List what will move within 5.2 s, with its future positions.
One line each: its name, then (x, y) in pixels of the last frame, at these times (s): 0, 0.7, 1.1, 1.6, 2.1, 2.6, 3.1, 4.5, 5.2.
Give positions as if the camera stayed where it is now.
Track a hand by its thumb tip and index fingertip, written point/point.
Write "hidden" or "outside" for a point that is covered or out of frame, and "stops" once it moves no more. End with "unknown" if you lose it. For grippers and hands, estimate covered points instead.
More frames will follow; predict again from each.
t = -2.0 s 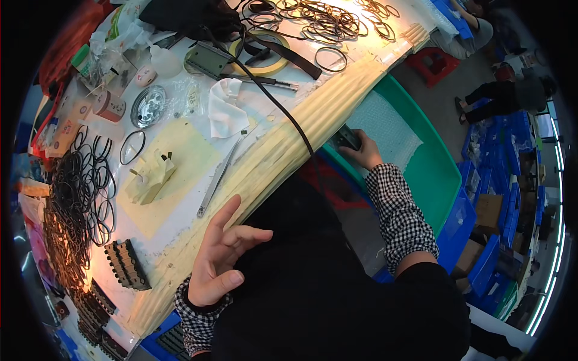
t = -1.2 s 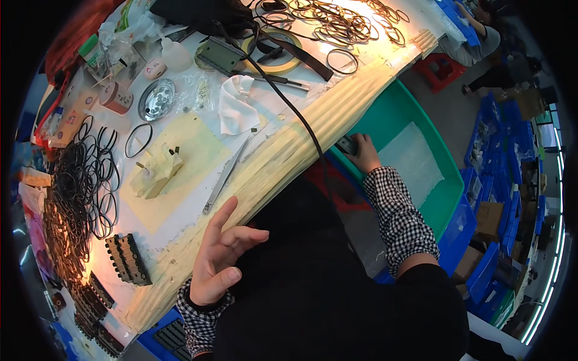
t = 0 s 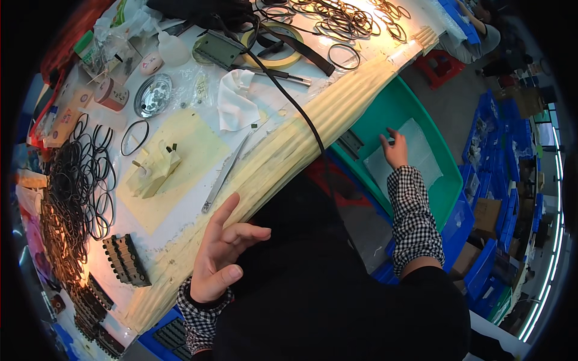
bubble wrap sheet: (408, 161) (395, 161) (461, 228) hidden hidden hidden hidden hidden hidden
pair of green toy tank chassis: (99, 292) (99, 292) (99, 292) (99, 292) (99, 292) (99, 292) (96, 287) (147, 279) (162, 246)
left hand: (241, 271)/(233, 197) (242, 277)/(238, 202) (247, 278)/(249, 206) (245, 288)/(251, 220) (168, 288)/(156, 284) (102, 306)/(100, 310) (102, 283)/(89, 289) (141, 300)/(134, 263) (171, 254)/(141, 243)
right hand: (380, 137)/(388, 129) (411, 180)/(412, 188) (461, 236)/(454, 234) (484, 195)/(480, 191) (439, 52)/(422, 41) (228, 238)/(211, 228) (234, 225)/(215, 220) (159, 285)/(109, 268) (172, 243)/(140, 227)

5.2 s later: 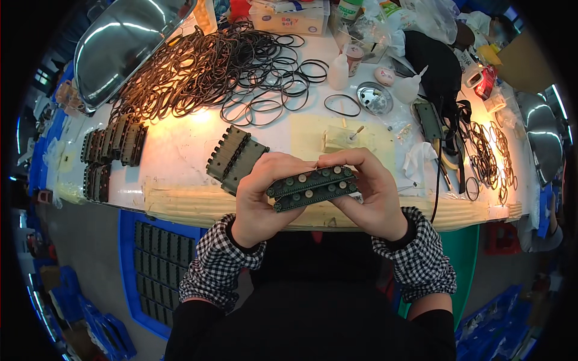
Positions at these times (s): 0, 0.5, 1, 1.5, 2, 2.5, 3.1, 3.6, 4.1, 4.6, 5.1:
pair of green toy tank chassis: (312, 188) (296, 157) (299, 162) (306, 168) (304, 166) (299, 164) (299, 162) (301, 163) (303, 162) (308, 168) (309, 168)
thin needle glue applicator: (358, 133) (358, 133) (373, 130) (353, 139) (365, 131) (358, 143) (359, 148) (348, 145) (363, 134) (342, 142) (345, 141)
left hand: (308, 200)/(311, 170) (297, 170)/(293, 139) (297, 175)/(296, 145) (300, 178)/(302, 151) (300, 177)/(300, 149) (299, 174)/(295, 146) (298, 174)/(294, 142) (298, 172)/(294, 142) (300, 173)/(296, 143) (304, 177)/(304, 147) (302, 178)/(303, 149)
right hand: (329, 196)/(326, 162) (369, 137)/(375, 122) (385, 133)/(390, 129) (375, 131)/(366, 133) (381, 129)/(376, 130) (378, 138)/(374, 138) (386, 140)/(372, 141) (374, 143)/(366, 141) (373, 134)/(377, 133) (360, 138)/(351, 136) (361, 137)/(356, 134)

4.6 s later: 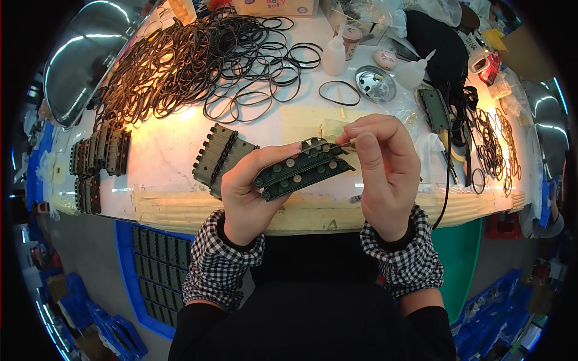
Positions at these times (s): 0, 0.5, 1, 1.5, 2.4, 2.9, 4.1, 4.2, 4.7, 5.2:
thin needle glue applicator: (340, 143) (344, 141) (375, 132) (333, 153) (357, 142) (310, 151) (314, 169) (312, 169) (360, 131) (302, 163)
left hand: (298, 179)/(297, 147) (296, 180)/(296, 148) (294, 176)/(292, 143) (297, 178)/(293, 144) (297, 178)/(295, 145) (300, 179)/(300, 148) (301, 177)/(298, 143) (301, 177)/(298, 143) (299, 177)/(298, 145) (306, 186)/(308, 154)
right hand: (362, 138)/(351, 135) (363, 136)/(357, 132) (387, 132)/(396, 132) (349, 152)/(352, 148) (368, 139)/(375, 138) (323, 148)/(327, 145) (323, 164)/(332, 160) (322, 164)/(331, 160) (374, 129)/(378, 126) (317, 159)/(323, 153)

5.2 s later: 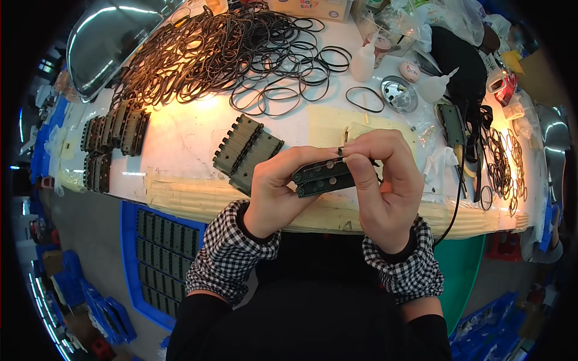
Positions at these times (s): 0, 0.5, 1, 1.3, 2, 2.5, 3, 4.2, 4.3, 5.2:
thin needle glue applicator: (331, 161) (363, 149) (395, 137) (332, 174) (402, 141) (353, 171) (322, 172) (320, 184) (320, 184) (380, 136)
right hand: (346, 158)/(352, 153) (377, 143)/(378, 144) (408, 137)/(414, 137) (344, 169)/(351, 166) (414, 139)/(416, 139) (366, 166)/(373, 163) (334, 168)/(343, 162) (332, 183)/(340, 175) (332, 182)/(339, 174) (390, 140)/(393, 134)

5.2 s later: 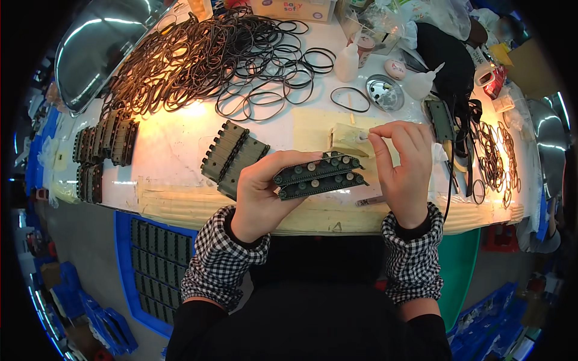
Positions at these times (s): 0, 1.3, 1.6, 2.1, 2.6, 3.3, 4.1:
pair of green toy tank chassis: (319, 177) (326, 197) (327, 199) (323, 194) (323, 190) (320, 191) (326, 172)
left hand: (311, 190)/(316, 160) (322, 202)/(312, 177) (323, 203)/(314, 181) (318, 202)/(311, 171) (317, 199)/(313, 171) (317, 200)/(310, 172) (323, 201)/(297, 141)
right hand: (375, 139)/(378, 133) (334, 186)/(337, 181) (333, 185)/(340, 182) (337, 189)/(333, 178) (377, 173)/(349, 173) (356, 198)/(339, 174) (344, 194)/(364, 140)

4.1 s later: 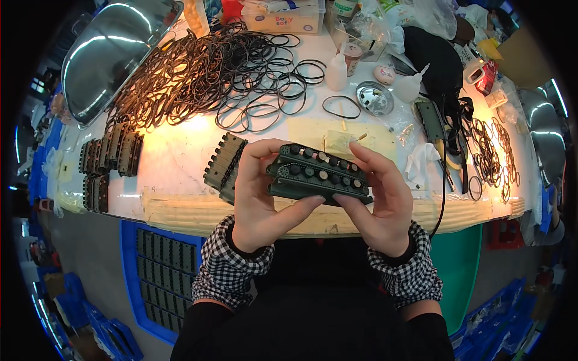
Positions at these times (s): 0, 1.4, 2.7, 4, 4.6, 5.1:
pair of green toy tank chassis: (318, 175) (319, 182) (294, 163) (300, 171) stops
thin needle glue applicator: (360, 138) (360, 138) (358, 139) (371, 136) (355, 151) (367, 145)
left hand: (317, 203)/(290, 148) (314, 204)/(311, 160) (285, 176)/(279, 147) (291, 182)/(290, 156) (289, 180)/(287, 153) (288, 179)/(286, 153)
right hand: (336, 195)/(352, 144) (333, 193)/(343, 140) (366, 140)/(370, 134) (394, 135)/(385, 132) (376, 147)/(370, 145) (385, 142)/(381, 141)

